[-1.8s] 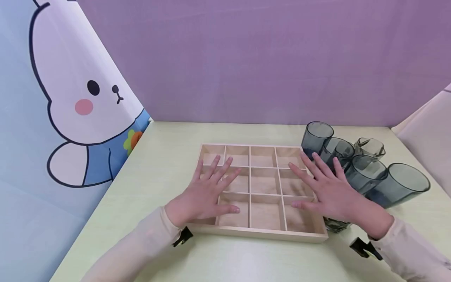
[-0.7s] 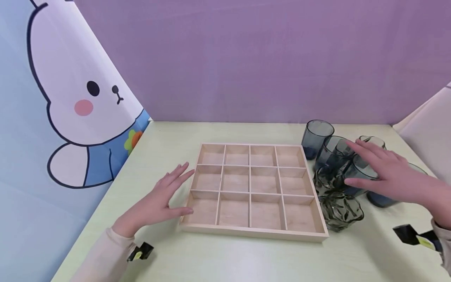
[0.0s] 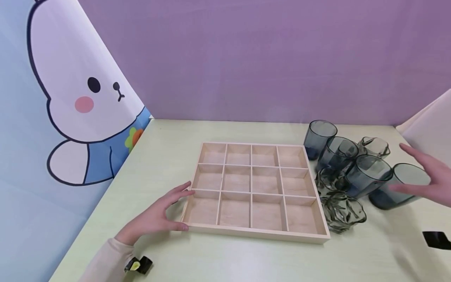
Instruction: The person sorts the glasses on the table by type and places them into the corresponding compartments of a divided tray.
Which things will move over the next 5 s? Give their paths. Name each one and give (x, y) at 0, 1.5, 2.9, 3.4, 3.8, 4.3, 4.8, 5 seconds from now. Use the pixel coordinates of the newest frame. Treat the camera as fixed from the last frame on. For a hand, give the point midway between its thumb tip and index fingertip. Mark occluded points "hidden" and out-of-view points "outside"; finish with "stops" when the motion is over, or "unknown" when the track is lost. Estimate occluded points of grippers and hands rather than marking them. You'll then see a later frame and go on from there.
smoky blue glass tumbler: (399, 187) (401, 187) hidden hidden hidden (389, 131) (351, 138) (338, 140)
right hand: (396, 164) (408, 178) unknown

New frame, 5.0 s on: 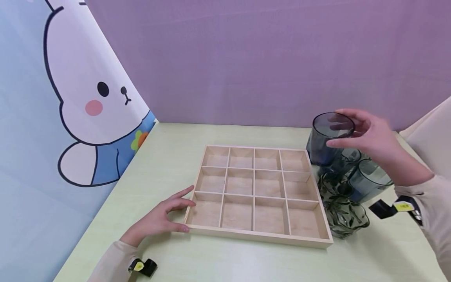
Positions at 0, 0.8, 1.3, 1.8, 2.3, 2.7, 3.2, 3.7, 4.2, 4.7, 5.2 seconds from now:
smoky blue glass tumbler: (330, 139) (295, 150) (283, 152) (267, 150) (246, 145) (233, 142) (224, 146) (221, 148) stops
right hand: (330, 127) (292, 139) (280, 142) (265, 140) (245, 135) (232, 133) (222, 139) (218, 144) (217, 142) (224, 143) (237, 144)

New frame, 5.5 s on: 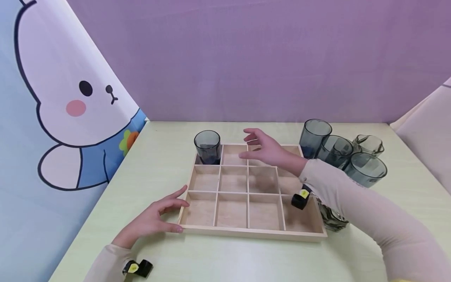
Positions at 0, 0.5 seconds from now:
right hand: (241, 142) (269, 141)

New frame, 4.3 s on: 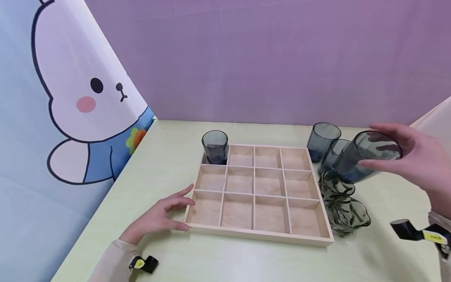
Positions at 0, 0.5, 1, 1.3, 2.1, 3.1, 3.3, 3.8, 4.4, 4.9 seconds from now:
smoky blue glass tumbler: (366, 157) (334, 155) (303, 156) (288, 156) (265, 148) (248, 148) (247, 148) (243, 148) stops
right hand: (364, 144) (328, 146) (295, 147) (280, 148) (257, 139) (240, 143) (240, 145) (237, 141) (237, 138) (250, 136)

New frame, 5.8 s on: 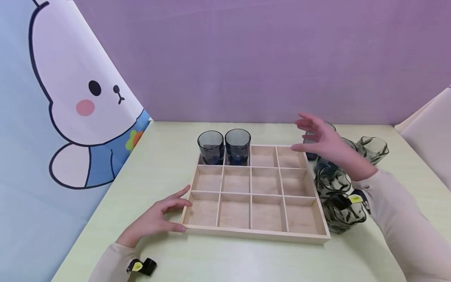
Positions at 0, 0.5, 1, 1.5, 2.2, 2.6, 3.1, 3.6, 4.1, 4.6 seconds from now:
smoky blue glass tumbler: (337, 158) (337, 158) (337, 158) (333, 156) (333, 156) (336, 152) (337, 145) (324, 141) (302, 141) (284, 142)
right hand: (295, 129) (327, 125) (345, 131) (335, 145) (335, 147) (337, 142) (339, 134) (325, 129) (300, 128) (282, 131)

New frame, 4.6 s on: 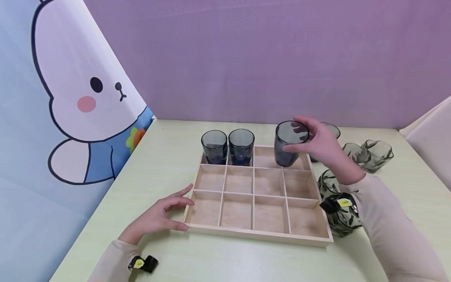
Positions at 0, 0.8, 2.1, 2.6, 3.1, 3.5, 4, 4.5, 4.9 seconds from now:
smoky blue glass tumbler: (290, 143) (274, 148) stops
right hand: (287, 131) (272, 139) (276, 138) (291, 131) (312, 124) (327, 119) (327, 125) (323, 129) (322, 129)

